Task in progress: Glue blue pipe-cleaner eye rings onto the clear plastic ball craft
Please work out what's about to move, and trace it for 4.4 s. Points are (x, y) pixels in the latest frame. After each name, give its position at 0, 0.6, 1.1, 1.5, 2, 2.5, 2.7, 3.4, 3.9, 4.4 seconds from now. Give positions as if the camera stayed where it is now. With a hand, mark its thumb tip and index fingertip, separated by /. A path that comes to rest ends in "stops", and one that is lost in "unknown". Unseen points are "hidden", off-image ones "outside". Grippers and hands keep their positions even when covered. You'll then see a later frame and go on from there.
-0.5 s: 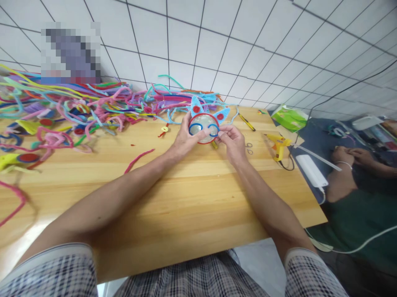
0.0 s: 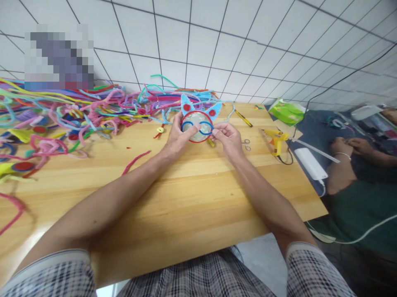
left hand: (200, 126)/(189, 110) (197, 124)/(190, 113) (194, 120)/(193, 116) (196, 123)/(190, 113) (196, 122)/(191, 113) (198, 125)/(190, 112) (203, 128)/(188, 111) (208, 128)/(186, 107) (208, 128)/(187, 108) (202, 127)/(187, 112)
right hand: (209, 129)/(213, 129) (210, 129)/(212, 130) (212, 128)/(216, 131) (213, 126)/(216, 131) (215, 125)/(215, 131) (217, 126)/(214, 129) (215, 127)/(214, 129) stops

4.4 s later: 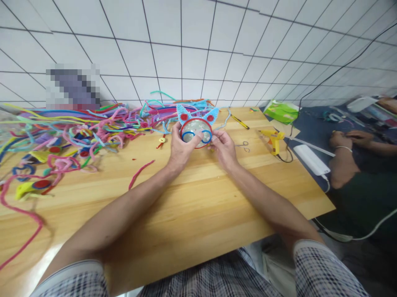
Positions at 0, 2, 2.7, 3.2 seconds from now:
left hand: (200, 134)/(185, 121) (207, 136)/(186, 119) stops

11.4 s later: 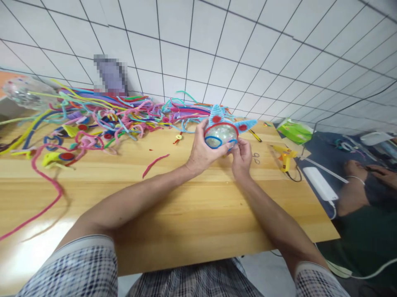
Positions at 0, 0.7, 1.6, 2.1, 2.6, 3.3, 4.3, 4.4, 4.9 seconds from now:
clear plastic ball craft with blue ears and eye rings: (221, 137) (219, 134) (216, 142) (215, 142) (215, 142) (214, 138) stops
left hand: (231, 145)/(208, 120) (228, 135)/(211, 122) unknown
right hand: (234, 143)/(234, 142) (234, 142)/(234, 140) (226, 140)/(230, 140) (226, 140)/(229, 140) (226, 141)/(229, 140) (226, 141)/(227, 141) stops

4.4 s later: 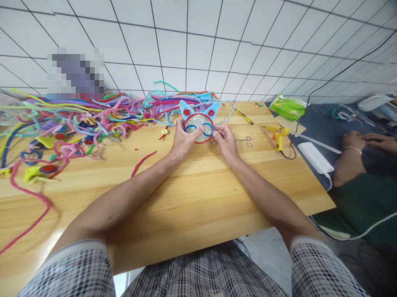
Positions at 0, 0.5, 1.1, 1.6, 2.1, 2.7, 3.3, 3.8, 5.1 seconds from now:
clear plastic ball craft with blue ears and eye rings: (198, 128) (199, 128) (199, 128) (202, 130) (202, 130) (201, 130) (198, 126) (203, 130) (206, 133)
yellow hot glue gun: (278, 134) (278, 134) (278, 134) (278, 134) (278, 134) (278, 134) (278, 134) hidden (243, 139)
left hand: (203, 126)/(190, 120) (204, 126)/(189, 120) (204, 126)/(190, 121) (202, 120)/(196, 121) (203, 119)/(202, 122) (197, 117)/(200, 120) (191, 112)/(197, 112) (197, 115)/(201, 116) (199, 118)/(205, 121)
right hand: (211, 130)/(213, 130) (211, 129)/(214, 130) (211, 129)/(214, 129) (211, 127)/(214, 126) (211, 126)/(214, 125) (228, 110)/(229, 123) (251, 130)/(256, 135) unknown

